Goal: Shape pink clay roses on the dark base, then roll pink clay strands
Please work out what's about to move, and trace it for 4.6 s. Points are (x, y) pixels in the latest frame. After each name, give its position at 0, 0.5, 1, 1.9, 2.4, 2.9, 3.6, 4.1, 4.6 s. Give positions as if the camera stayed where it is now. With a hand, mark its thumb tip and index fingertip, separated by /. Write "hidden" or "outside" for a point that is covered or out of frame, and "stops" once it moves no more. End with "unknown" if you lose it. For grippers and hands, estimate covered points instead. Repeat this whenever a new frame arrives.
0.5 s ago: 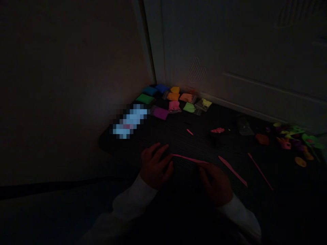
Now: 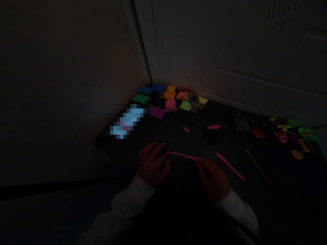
left hand: (168, 161)/(170, 153) (168, 161)/(171, 154) (170, 162)/(173, 154) (172, 164)/(175, 151) (174, 165)/(177, 152) (175, 166)/(179, 152) stops

